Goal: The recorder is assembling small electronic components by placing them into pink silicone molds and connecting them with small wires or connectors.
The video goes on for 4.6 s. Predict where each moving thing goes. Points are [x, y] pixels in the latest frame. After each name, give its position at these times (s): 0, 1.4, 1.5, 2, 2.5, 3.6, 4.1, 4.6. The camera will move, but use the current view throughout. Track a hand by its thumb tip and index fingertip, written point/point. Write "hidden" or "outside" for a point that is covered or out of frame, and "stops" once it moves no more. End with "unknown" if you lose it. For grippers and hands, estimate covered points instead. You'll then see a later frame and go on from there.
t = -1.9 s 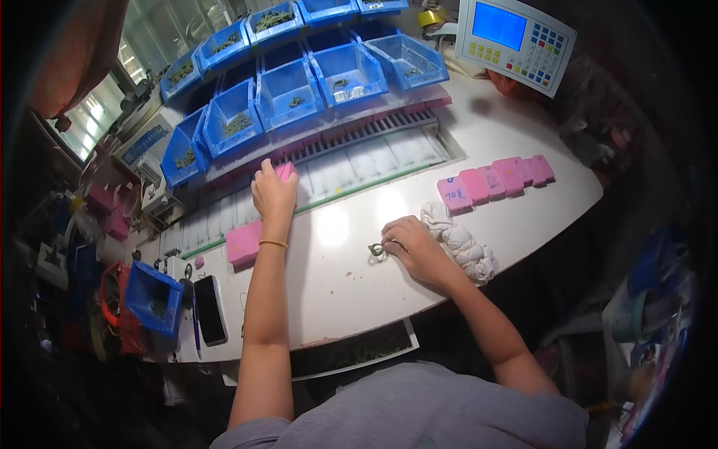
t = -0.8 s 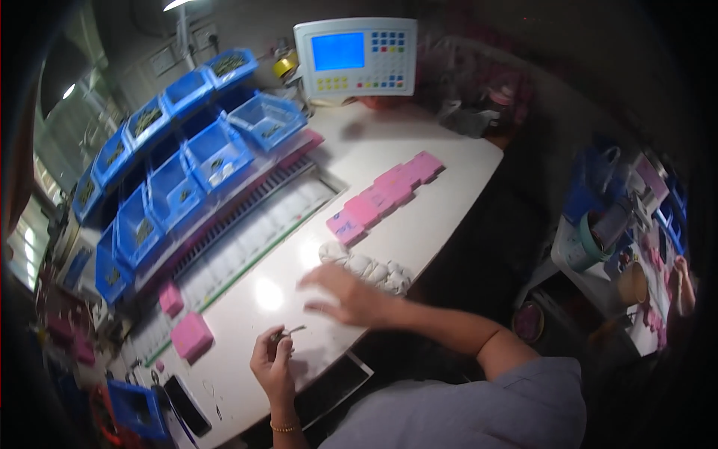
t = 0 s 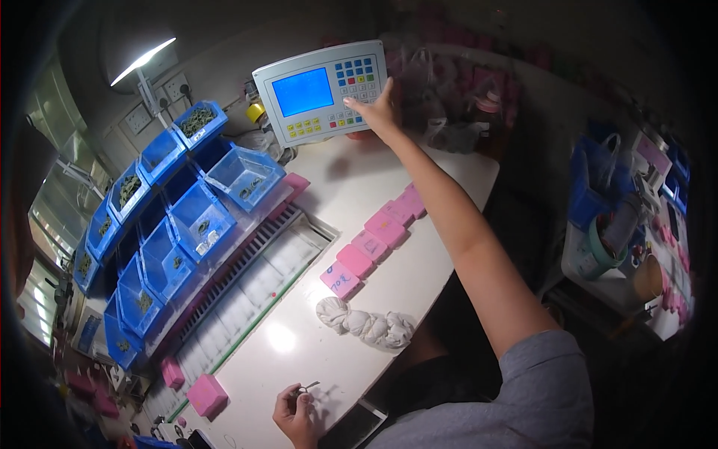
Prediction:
dark green wax ring: [303, 390] [311, 417] [313, 418] [321, 417] [317, 409] [317, 407] [314, 408] [301, 391]
left hand: [310, 399]/[302, 388] [324, 417]/[306, 406] [325, 419]/[308, 408] [327, 419]/[314, 408] [325, 413]/[310, 403] [324, 413]/[312, 398] [323, 412]/[307, 400] [305, 398]/[291, 388]
right hand: [347, 100]/[389, 77] [326, 410]/[318, 408] [327, 411]/[322, 409] [329, 409]/[328, 408] [343, 415]/[333, 405] [317, 399]/[332, 413] [318, 403]/[323, 409] [323, 356]/[316, 353]

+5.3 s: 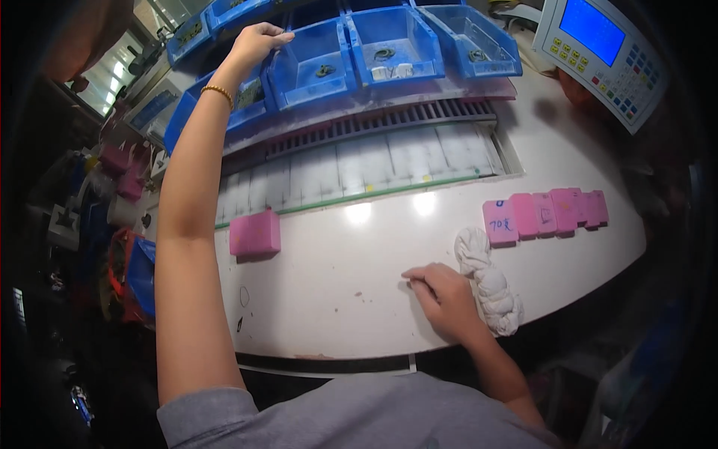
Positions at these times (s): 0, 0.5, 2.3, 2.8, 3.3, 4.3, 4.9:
pink silicone mold: [266, 232] [266, 232] [357, 333] [365, 325] [361, 332] [342, 326] [342, 322]
dark green wax ring: hidden hidden hidden [369, 322] [363, 332] [362, 324] [382, 271]
blue and pink mold core: hidden hidden hidden hidden [356, 330] [367, 319] [384, 275]
small pink mold plug: hidden hidden hidden hidden hidden [361, 311] [374, 256]
left hand: [291, 38]/[281, 41] [297, 28]/[276, 29] [374, 327]/[359, 312] [379, 336]/[360, 307] [351, 329]/[344, 304] [351, 325]/[348, 304] [356, 310]/[348, 306]
right hand: [414, 285]/[408, 278] [400, 303]/[395, 293] [363, 345]/[364, 313] [384, 318]/[380, 291] [387, 330]/[383, 301] [363, 347]/[360, 303] [361, 351]/[357, 314]

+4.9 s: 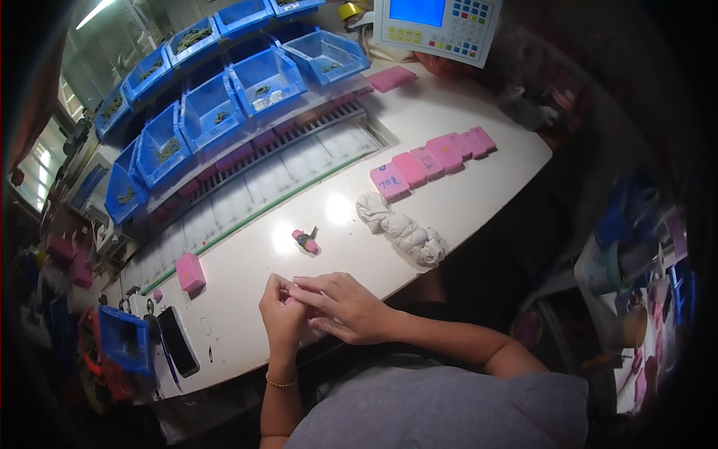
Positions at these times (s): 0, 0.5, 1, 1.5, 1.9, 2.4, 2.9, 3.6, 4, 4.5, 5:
pink silicone mold: [292, 301] [308, 300] [307, 292] [304, 293] [302, 302] [258, 281] stops
dark green wax ring: [305, 239] [305, 239] [305, 239] [305, 239] [305, 237] [317, 279] [309, 280] [326, 258] [301, 255] stops
blue and pink mold core: [309, 244] hidden hidden hidden [308, 242] [312, 282] [313, 283] [322, 280] [310, 282] [317, 286] [326, 289]
small pink mold plug: [297, 233] [297, 233] [297, 233] [297, 233] [297, 232] [328, 278] [333, 256] [338, 233] [338, 229] [326, 276] [329, 279]
knotted white cloth pouch: [402, 230] [402, 230] [331, 246] [339, 274] [401, 221] stops
left hand: [303, 293]/[295, 292] [322, 307]/[283, 271] [331, 308]/[282, 266] [324, 303]/[286, 266] [315, 301]/[299, 278] [299, 286]/[291, 274] [303, 283]/[309, 291] [318, 285]/[313, 284] [305, 288]/[303, 281] [315, 294]/[308, 284] [325, 301]/[316, 290]
right hand: [317, 320]/[299, 283] [303, 261]/[292, 230] [365, 262]/[335, 245] [365, 268]/[332, 256] [314, 250]/[321, 235] [334, 281]/[333, 270] [339, 252]/[341, 239] [324, 258]/[321, 253] [337, 238]/[338, 224] [332, 281]/[325, 268] [338, 283]/[331, 276]

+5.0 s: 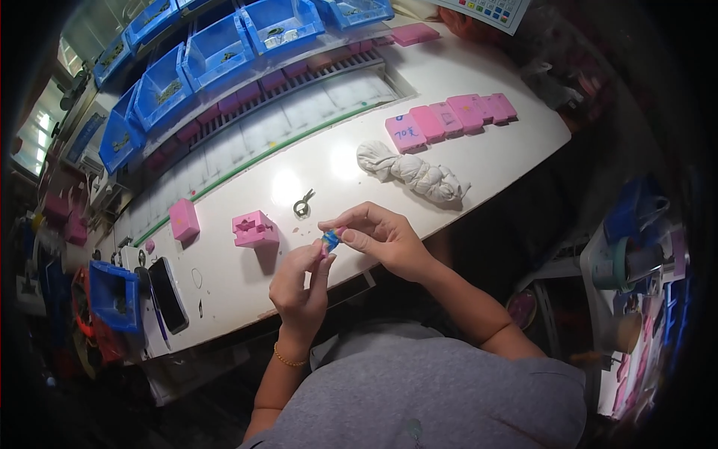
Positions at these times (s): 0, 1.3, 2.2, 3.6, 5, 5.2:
pink silicone mold: [255, 230] [255, 230] [255, 230] [275, 254] [304, 271] [311, 269]
blue and pink mold core: [330, 240] hidden [325, 221] [290, 251] hidden hidden
small pink mold plug: [333, 230] hidden [326, 207] [287, 242] hidden hidden
knotted white cloth pouch: [412, 173] [325, 228] [404, 185] stops
left hand: [327, 255]/[318, 241] [335, 237]/[316, 205] [334, 232]/[323, 195] [261, 250]/[270, 240] [306, 297]/[314, 261] [328, 295]/[324, 260]
right hand: [343, 235]/[336, 227] [365, 249]/[336, 228] [343, 240]/[336, 193] [297, 269]/[287, 238] [322, 287]/[287, 233] [321, 284]/[301, 258]

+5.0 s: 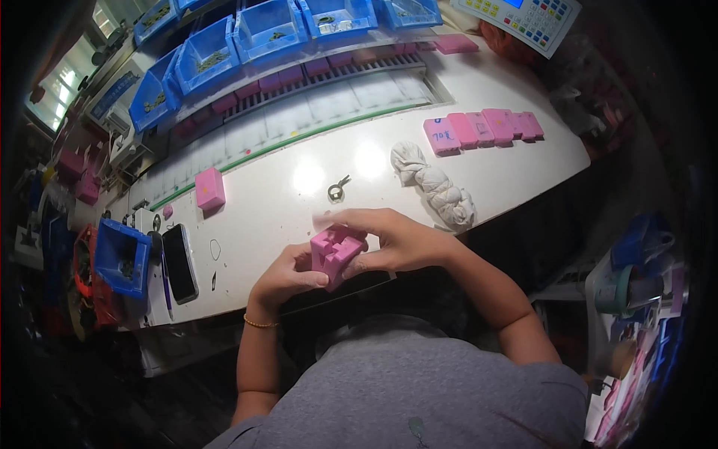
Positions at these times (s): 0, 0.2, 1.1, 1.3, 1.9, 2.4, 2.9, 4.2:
pink silicone mold: [335, 253] [344, 250] [337, 248] [345, 245] [284, 234] [305, 220] [279, 214] [233, 130]
dark green wax ring: [337, 191] [337, 191] [337, 191] [337, 191] [337, 191] [341, 186] [342, 176] [346, 204]
left hand: [329, 281]/[339, 247] [350, 281]/[350, 247] [326, 263]/[332, 235] [332, 266]/[339, 239] [295, 246]/[272, 222] [314, 247]/[287, 210] [292, 227]/[265, 208] [346, 214]/[340, 194]
right hand: [349, 271]/[322, 214] [349, 268]/[333, 240] [347, 245]/[336, 237] [344, 230]/[337, 228] [353, 182]/[350, 169] [357, 185]/[359, 183] [358, 182]/[362, 182] [360, 198]/[363, 201]

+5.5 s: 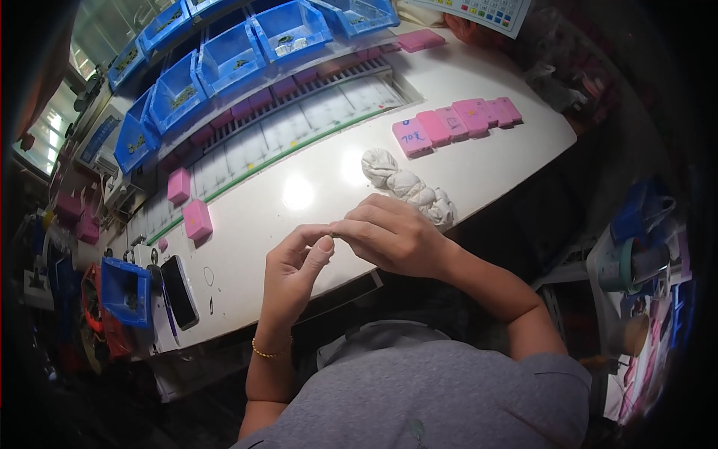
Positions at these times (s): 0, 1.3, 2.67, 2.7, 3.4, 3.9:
dark green wax ring: [333, 236] [323, 237] [323, 239] [323, 238] [330, 238] [361, 182]
left hand: [327, 238]/[333, 232] [334, 242]/[337, 244] [330, 244]/[326, 238] [331, 244]/[326, 238] [329, 239]/[323, 233] [209, 218]/[186, 207]
right hand: [349, 237]/[336, 223] [351, 254]/[345, 226] [358, 302]/[362, 296] [359, 299]/[364, 293] [341, 249]/[330, 226] [367, 197]/[369, 185]

